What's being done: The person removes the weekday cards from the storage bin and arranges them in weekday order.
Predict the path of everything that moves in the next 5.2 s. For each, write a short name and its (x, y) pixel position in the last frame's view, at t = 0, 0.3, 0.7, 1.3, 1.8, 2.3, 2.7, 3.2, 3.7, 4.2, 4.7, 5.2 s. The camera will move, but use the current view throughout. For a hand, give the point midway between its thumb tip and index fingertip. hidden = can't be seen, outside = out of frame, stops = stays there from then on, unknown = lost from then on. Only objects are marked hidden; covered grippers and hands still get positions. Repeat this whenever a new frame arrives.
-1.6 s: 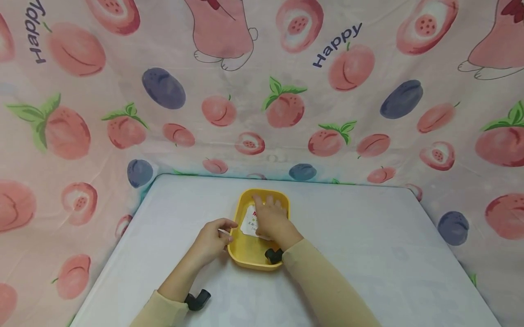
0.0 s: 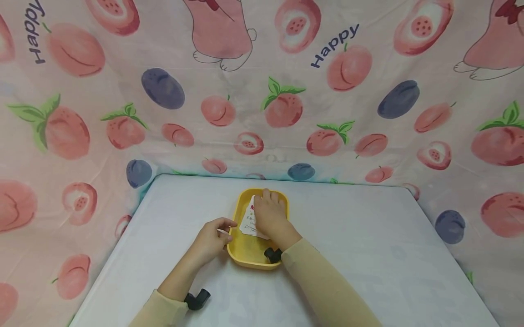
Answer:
white Monday card: (253, 219) (253, 217) (254, 216) (255, 214) (260, 213) (267, 212) (279, 209) (294, 207) (305, 208) (307, 211) (306, 214) (304, 215)
right hand: (258, 210) (257, 209) (257, 208) (255, 209) (261, 205) (274, 201) (284, 198) (298, 195) (309, 195) (311, 202) (308, 205) (305, 207)

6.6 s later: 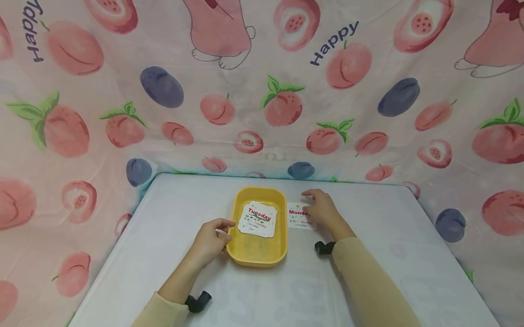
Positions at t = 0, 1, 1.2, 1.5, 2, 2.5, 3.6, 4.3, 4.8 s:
right hand: (304, 201) (294, 188) (289, 188) (281, 187) (269, 189) (259, 191) (249, 203) (253, 210) (254, 211)

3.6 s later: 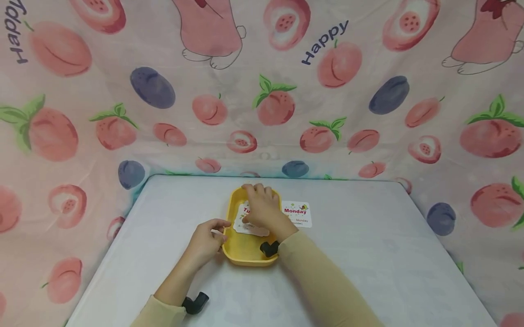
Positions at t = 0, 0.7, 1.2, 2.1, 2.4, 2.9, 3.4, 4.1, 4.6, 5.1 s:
white Tuesday card: (250, 218) (250, 218) (248, 217) (248, 214) (248, 215) (248, 214) (248, 213) (249, 210) (255, 207) (264, 205)
right hand: (243, 203) (248, 210) (249, 211) (249, 216) (250, 216) (250, 210) (248, 210) (251, 206) (258, 200) (268, 197)

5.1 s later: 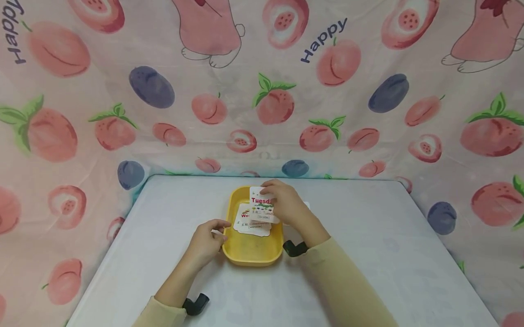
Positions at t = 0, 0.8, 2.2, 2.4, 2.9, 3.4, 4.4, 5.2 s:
white Tuesday card: (264, 205) (281, 203) (312, 212) (316, 213) (322, 214) (328, 213) stops
right hand: (268, 197) (286, 195) (318, 204) (321, 205) (326, 206) (331, 207) (329, 207) (327, 209)

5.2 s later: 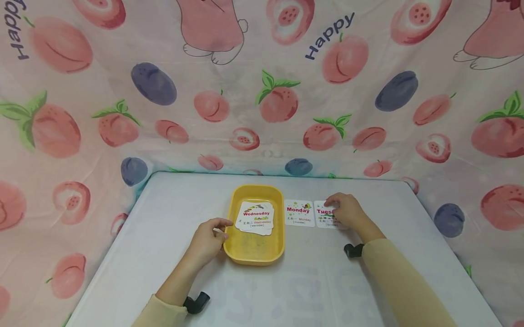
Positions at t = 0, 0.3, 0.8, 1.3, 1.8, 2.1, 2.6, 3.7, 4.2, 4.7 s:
right hand: (331, 209) (331, 208) (330, 208) (327, 205) (320, 200) (315, 199) (308, 193) (288, 190) (281, 188) (272, 187)

